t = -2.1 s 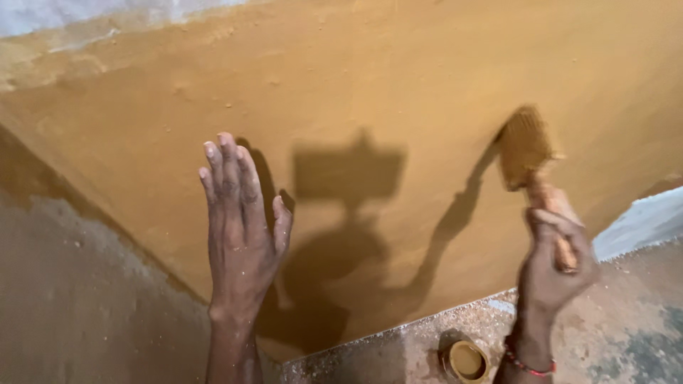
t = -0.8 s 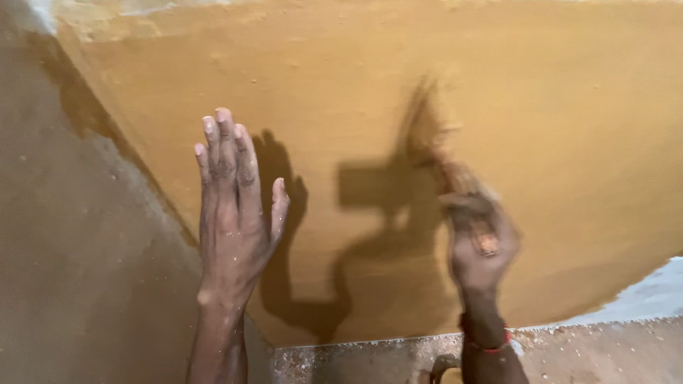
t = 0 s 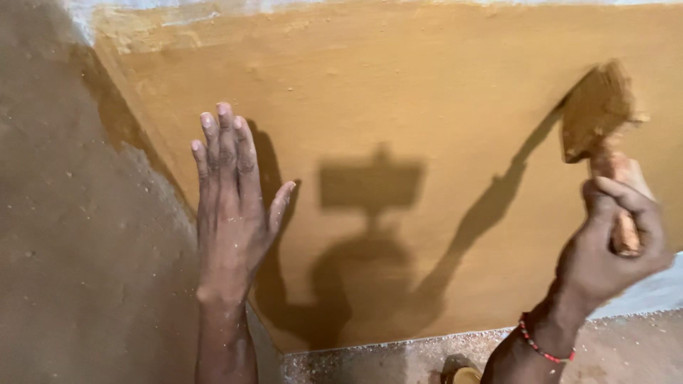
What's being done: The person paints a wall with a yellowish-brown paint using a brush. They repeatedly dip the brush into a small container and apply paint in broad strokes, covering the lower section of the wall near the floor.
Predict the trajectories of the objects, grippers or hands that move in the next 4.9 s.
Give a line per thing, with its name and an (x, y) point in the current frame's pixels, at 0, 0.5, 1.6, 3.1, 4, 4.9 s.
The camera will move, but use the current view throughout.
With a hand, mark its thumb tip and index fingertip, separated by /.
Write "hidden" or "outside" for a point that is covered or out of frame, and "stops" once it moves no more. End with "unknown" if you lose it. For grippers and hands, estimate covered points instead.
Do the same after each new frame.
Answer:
wide paintbrush with orange handle: (605, 153) (252, 160) (583, 172) (225, 245) (380, 247) (495, 256)
left hand: (296, 183)/(236, 124) (225, 205)/(158, 156) (244, 194)/(194, 141) (159, 246)/(72, 199) (207, 238)/(160, 180) (299, 238)/(252, 178)
right hand: (598, 189)/(601, 185) (294, 203)/(283, 200) (580, 217)/(581, 217) (252, 282)/(243, 270) (386, 287)/(377, 284) (495, 294)/(489, 288)

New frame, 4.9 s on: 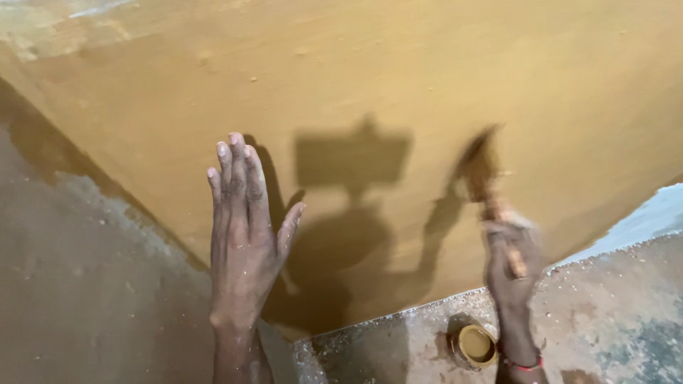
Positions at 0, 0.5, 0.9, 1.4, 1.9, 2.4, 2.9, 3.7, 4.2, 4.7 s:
wide paintbrush with orange handle: (490, 197) (544, 186) (448, 196) (639, 142) (486, 143) outside (555, 98) (605, 128) outside outside
left hand: (302, 207)/(246, 150) (329, 200)/(284, 139) (341, 192)/(303, 132) (357, 168)/(320, 104) (419, 169)/(395, 84) (400, 165)/(380, 81) (453, 160)/(446, 74) (540, 147)/(560, 58) (565, 148)/(589, 63) (592, 147)/(625, 64)
right hand: (494, 233)/(488, 228) (560, 226)/(550, 222) (467, 238)/(463, 233) (634, 181)/(631, 173) (530, 187)/(524, 179) outside (584, 143)/(582, 138) (645, 170)/(640, 167) outside outside

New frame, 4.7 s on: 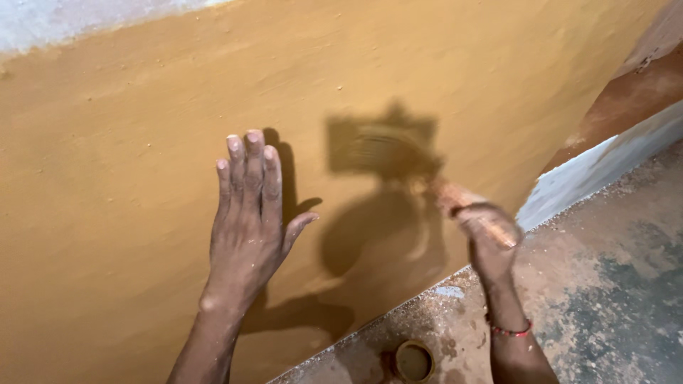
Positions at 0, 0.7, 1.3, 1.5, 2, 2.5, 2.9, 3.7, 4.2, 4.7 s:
wide paintbrush with orange handle: (433, 183) (393, 215) (480, 143) (403, 183) (595, 90) (456, 119) (669, 29) (568, 88) (474, 156) (595, 130)
left hand: (316, 219)/(267, 151) (322, 217)/(269, 149) (329, 210)/(283, 139) (339, 208)/(294, 135) (341, 203)/(298, 132) (366, 195)/(330, 119) (361, 193)/(327, 118) (367, 198)/(336, 124) (375, 197)/(348, 126) (380, 202)/(357, 131)
right hand: (465, 213)/(461, 212) (436, 240)/(436, 238) (496, 178)/(493, 172) (444, 214)/(443, 213) (596, 121)/(596, 119) (502, 151)/(496, 154) (666, 61)/(665, 59) (590, 130)/(595, 126) (503, 183)/(500, 181) (597, 158)/(600, 156)

